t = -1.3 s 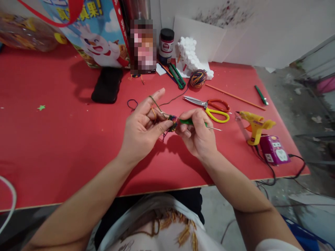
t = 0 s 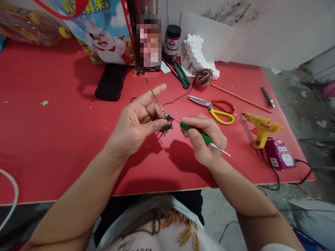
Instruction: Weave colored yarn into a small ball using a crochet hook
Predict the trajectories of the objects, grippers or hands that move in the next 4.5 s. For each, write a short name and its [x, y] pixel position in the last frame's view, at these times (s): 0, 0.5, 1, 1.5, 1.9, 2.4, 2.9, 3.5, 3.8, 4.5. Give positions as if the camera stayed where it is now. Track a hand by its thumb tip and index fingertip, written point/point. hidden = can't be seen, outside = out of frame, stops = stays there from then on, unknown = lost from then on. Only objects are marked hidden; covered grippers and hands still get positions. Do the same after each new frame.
green-handled crochet hook: [197, 134] [207, 132] [213, 130] [189, 120] [192, 126] [198, 137] [201, 133] [200, 137] [200, 144] [204, 144]
small multicolored crocheted piece: [167, 124] [167, 127] [168, 138] [174, 123] [167, 124] [174, 133] [177, 130] [175, 129] [177, 128] [178, 131]
left hand: [172, 121]/[168, 88] [172, 125]/[173, 89] [178, 138]/[186, 106] [178, 121]/[172, 90] [176, 124]/[168, 87] [183, 138]/[179, 95] [184, 132]/[180, 97] [185, 133]/[181, 100] [179, 126]/[175, 100] [186, 136]/[180, 100]
right hand: [189, 132]/[180, 122] [202, 127]/[190, 122] [212, 123]/[199, 127] [195, 113]/[184, 113] [185, 123]/[179, 110] [194, 133]/[184, 125] [199, 127]/[187, 123] [194, 134]/[184, 127] [182, 146]/[182, 137] [187, 151]/[185, 141]

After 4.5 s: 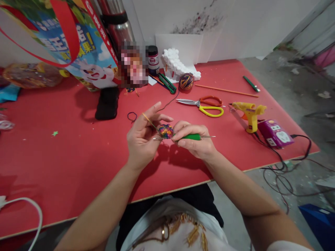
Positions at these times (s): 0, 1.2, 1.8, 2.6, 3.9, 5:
green-handled crochet hook: [189, 137] [191, 125] [178, 117] [176, 119] [176, 116] [174, 118]
small multicolored crocheted piece: [165, 131] [168, 125] [162, 122] [160, 123] [164, 121] [164, 122]
left hand: [173, 133]/[160, 105] [172, 130]/[173, 114] [165, 124]/[162, 112] [166, 126]/[164, 110] [159, 118]/[159, 117] [164, 124]/[158, 122]
right hand: [177, 146]/[173, 138] [184, 121]/[178, 118] [174, 113]/[168, 114] [174, 113]/[167, 114] [175, 113]/[171, 114] [171, 114]/[169, 116]

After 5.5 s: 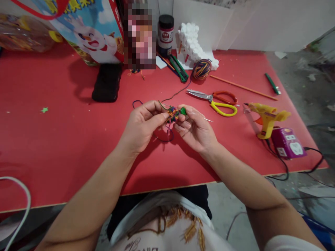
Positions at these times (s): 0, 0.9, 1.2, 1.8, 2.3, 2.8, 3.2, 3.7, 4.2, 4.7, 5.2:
green-handled crochet hook: [185, 112] [188, 117] [190, 122] [191, 115] [186, 113] [185, 113] [194, 117] [190, 130] [192, 115] [202, 118] [202, 119]
small multicolored crocheted piece: [173, 114] [175, 123] [179, 128] [180, 121] [173, 115] [170, 116] [170, 115] [172, 117] [171, 118] [173, 129] [170, 125]
left hand: [171, 116]/[167, 115] [173, 118]/[170, 118] [179, 121]/[175, 123] [177, 118]/[179, 119] [179, 121]/[174, 110] [175, 118]/[171, 106] [174, 117]/[170, 100] [177, 117]/[172, 101] [173, 121]/[170, 102] [175, 128]/[180, 111] [169, 124]/[176, 107]
right hand: [185, 108]/[180, 107] [183, 111]/[183, 116] [183, 114]/[187, 122] [185, 107]/[186, 112] [183, 105]/[182, 109] [185, 105]/[181, 105] [188, 108]/[182, 110] [180, 120]/[170, 116] [196, 98]/[179, 113] [200, 99]/[189, 121] [194, 103]/[182, 118]

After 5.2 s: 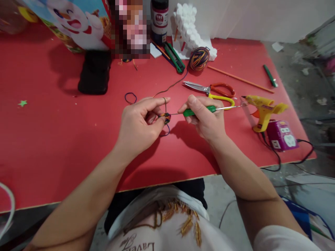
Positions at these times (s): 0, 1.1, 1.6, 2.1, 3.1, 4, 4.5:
green-handled crochet hook: [199, 111] [176, 136] [175, 135] [192, 134] [188, 110] [190, 108] [191, 125]
small multicolored crocheted piece: [165, 119] [165, 111] [165, 110] [164, 113] [174, 113] [173, 112] [170, 113]
left hand: [164, 118]/[171, 99] [167, 111]/[166, 92] [167, 112]/[168, 93] [166, 113]/[169, 93] [176, 116]/[172, 91] [179, 110]/[168, 85] [173, 108]/[163, 82]
right hand: [191, 93]/[178, 111] [160, 125]/[161, 115] [160, 124]/[161, 115] [174, 120]/[170, 125] [188, 87]/[182, 104] [197, 85]/[183, 100] [178, 116]/[168, 111]

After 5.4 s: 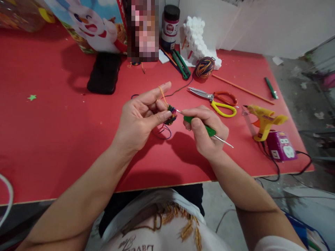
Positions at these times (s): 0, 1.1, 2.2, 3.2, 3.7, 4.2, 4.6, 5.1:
green-handled crochet hook: [200, 125] [205, 127] [196, 114] [201, 115] [206, 116] [209, 118] [210, 119] [203, 116]
left hand: [175, 112]/[171, 84] [175, 117]/[176, 88] [179, 113]/[172, 83] [174, 110]/[169, 87] [176, 111]/[172, 88] [175, 111]/[175, 89] stops
right hand: [193, 119]/[181, 113] [198, 120]/[185, 116] [200, 102]/[188, 105] [200, 105]/[189, 107] [205, 105]/[192, 109] [206, 107]/[194, 111] [207, 107]/[194, 113] [203, 104]/[191, 109]

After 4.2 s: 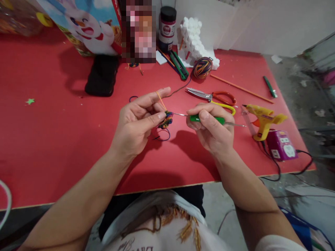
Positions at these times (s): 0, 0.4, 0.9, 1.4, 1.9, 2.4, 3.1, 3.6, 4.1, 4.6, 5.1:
green-handled crochet hook: [206, 119] [208, 120] [200, 117] [200, 115] [206, 117] [210, 121] [198, 124] [203, 123] [205, 122] [199, 126] [198, 123]
small multicolored crocheted piece: [166, 120] [166, 122] [173, 119] [173, 117] [175, 122] [174, 122] [176, 122] [179, 118] [182, 117] [179, 119] [175, 119]
left hand: [172, 113]/[172, 91] [172, 113]/[172, 92] [176, 116]/[172, 92] [176, 116]/[172, 99] [176, 119]/[175, 102] [180, 117]/[174, 86] [182, 120]/[149, 65] [178, 119]/[173, 94] [182, 120]/[184, 116] [183, 122]/[177, 110] [181, 122]/[178, 105]
right hand: [203, 108]/[191, 112] [204, 108]/[191, 114] [200, 105]/[188, 110] [204, 103]/[192, 109] [204, 107]/[194, 113] [201, 111]/[192, 115] [193, 116]/[183, 108] [191, 116]/[183, 108] [194, 116]/[186, 108] [188, 121]/[181, 109] [188, 120]/[180, 111]

